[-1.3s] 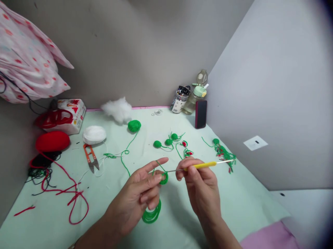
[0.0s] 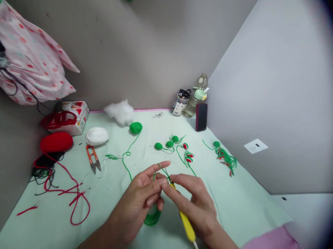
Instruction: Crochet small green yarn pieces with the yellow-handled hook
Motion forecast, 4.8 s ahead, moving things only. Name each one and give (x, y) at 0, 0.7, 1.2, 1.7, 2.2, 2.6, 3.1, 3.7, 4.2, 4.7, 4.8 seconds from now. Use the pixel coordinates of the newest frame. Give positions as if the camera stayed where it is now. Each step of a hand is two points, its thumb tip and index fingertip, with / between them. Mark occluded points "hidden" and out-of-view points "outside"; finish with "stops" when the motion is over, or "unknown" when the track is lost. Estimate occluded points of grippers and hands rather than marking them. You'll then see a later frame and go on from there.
yellow-handled crochet hook: (185, 218) (207, 171) (207, 168) (202, 169) (209, 175) (217, 183) (205, 181) (179, 223) (194, 219) (204, 182) (204, 176)
left hand: (170, 176)/(170, 163) (168, 172)/(168, 161) (168, 176)/(170, 163) (169, 178)/(171, 166) (170, 178)/(167, 163) (167, 177)/(169, 166) (173, 182)/(169, 162) (170, 177)/(168, 165) (171, 179)/(170, 164) (172, 183)/(172, 166) (169, 181)/(171, 164)
right hand: (174, 190)/(163, 188) (195, 171)/(186, 174) (197, 167)/(189, 172) (192, 172)/(183, 177) (191, 177)/(181, 179) (193, 179)/(185, 178) (185, 182)/(177, 181) (171, 195)/(167, 189) (177, 190)/(170, 184) (184, 181)/(176, 182) (192, 174)/(183, 176)

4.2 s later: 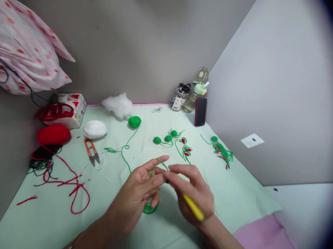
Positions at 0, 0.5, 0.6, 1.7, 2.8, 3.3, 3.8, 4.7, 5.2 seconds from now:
yellow-handled crochet hook: (191, 205) (201, 171) (202, 165) (192, 157) (196, 168) (198, 163) (202, 166) (194, 158) (206, 165)
left hand: (169, 169)/(169, 156) (171, 172)/(170, 157) (168, 171)/(170, 156) (167, 169)/(168, 155) (169, 171)/(170, 166) (167, 167)/(168, 163) (166, 166)/(165, 166) (166, 168)/(166, 156) (169, 169)/(165, 156)
right hand: (175, 180)/(169, 174) (183, 171)/(174, 172) (190, 164)/(182, 166) (186, 155)/(180, 163) (178, 162)/(172, 164) (182, 162)/(175, 163) (186, 164)/(178, 163) (185, 160)/(177, 165) (187, 168)/(178, 168)

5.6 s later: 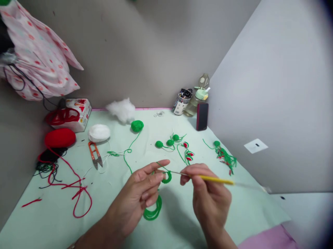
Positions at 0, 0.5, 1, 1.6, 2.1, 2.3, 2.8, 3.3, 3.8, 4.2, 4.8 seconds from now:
yellow-handled crochet hook: (214, 180) (205, 169) (205, 168) (197, 175) (179, 215) (207, 168) (208, 168) (207, 178) (204, 181) (206, 174) (198, 166)
small green crochet piece with working yarn: (166, 176) (170, 186) (167, 178) (172, 180) (165, 179) (167, 178) (164, 176) (167, 180) (169, 179) (163, 176) (170, 183)
left hand: (169, 174)/(170, 164) (170, 177)/(171, 164) (170, 172)/(166, 159) (169, 174)/(167, 161) (168, 172)/(167, 160) (168, 172)/(167, 161) (165, 172)/(167, 163) (168, 174)/(169, 163) (169, 174)/(165, 158) (164, 173)/(168, 164) (168, 176)/(170, 165)
right hand: (190, 176)/(184, 175) (193, 173)/(184, 177) (185, 173)/(177, 173) (182, 171)/(175, 173) (171, 189)/(163, 183) (190, 172)/(180, 175) (193, 168)/(184, 169) (186, 178)/(176, 177) (183, 177)/(173, 177) (187, 171)/(180, 170) (189, 169)/(180, 173)

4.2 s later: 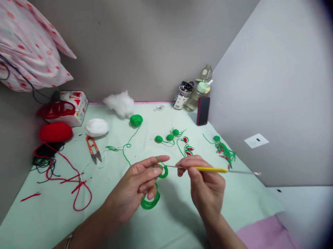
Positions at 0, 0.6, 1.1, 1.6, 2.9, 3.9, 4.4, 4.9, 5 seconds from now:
yellow-handled crochet hook: (209, 169) (201, 161) (211, 165) (206, 163) (200, 165) (196, 165) (199, 163) stops
small green crochet piece with working yarn: (163, 172) (170, 178) (166, 172) (165, 173) (164, 173) (165, 178) (165, 172) (164, 173) (162, 173)
left hand: (164, 168)/(168, 159) (168, 171)/(170, 160) (168, 167)/(166, 154) (165, 166)/(167, 156) (169, 169)/(168, 156) (172, 175)/(170, 161) (170, 173)/(170, 162) (168, 170)/(164, 158) (168, 169)/(164, 156)
right hand: (188, 166)/(181, 166) (190, 164)/(181, 168) (189, 166)/(181, 167) (191, 163)/(182, 165) (185, 166)/(177, 167) (184, 168)/(176, 173) (184, 162)/(177, 165) stops

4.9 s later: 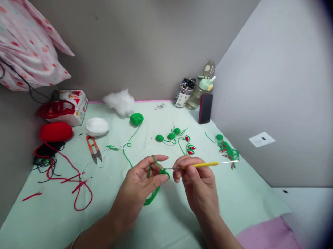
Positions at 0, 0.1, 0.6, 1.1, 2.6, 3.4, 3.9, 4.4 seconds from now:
yellow-handled crochet hook: (203, 165) (202, 165) (211, 172) (207, 173) (209, 189) (201, 193) (211, 171) (206, 173)
left hand: (169, 171)/(165, 158) (168, 170)/(165, 156) (167, 169)/(163, 164) (166, 170)/(161, 169) (168, 169)/(162, 167) (169, 172)/(167, 164) (168, 168)/(164, 165) (168, 169)/(165, 167)
right hand: (189, 165)/(180, 167) (188, 164)/(180, 167) (193, 169)/(183, 170) (188, 170)/(179, 171) (185, 178)/(176, 175) (182, 173)/(174, 172) (192, 167)/(184, 167) (186, 168)/(178, 168)

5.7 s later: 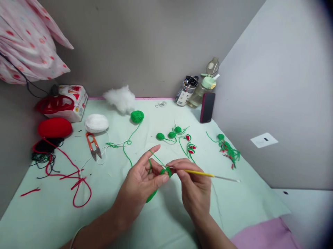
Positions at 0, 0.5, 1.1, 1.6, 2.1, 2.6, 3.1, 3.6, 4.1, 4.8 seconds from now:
yellow-handled crochet hook: (199, 173) (200, 160) (196, 158) (180, 214) (202, 198) (202, 185) (200, 172) (200, 161) (212, 183) (205, 199)
left hand: (170, 172)/(159, 146) (168, 169)/(164, 150) (169, 172)/(167, 154) (172, 171)/(170, 156) (170, 169)/(165, 153) (170, 168)/(168, 154) (172, 172)/(171, 158) (168, 166)/(169, 158) (173, 170)/(169, 154) (174, 173)/(173, 158)
right hand: (178, 169)/(173, 168) (187, 164)/(181, 169) (187, 163)/(182, 169) (169, 183)/(160, 182) (174, 176)/(166, 173) (179, 173)/(172, 172) (181, 169)/(175, 170) (187, 166)/(181, 169) (185, 175)/(176, 173) (177, 178)/(168, 176)

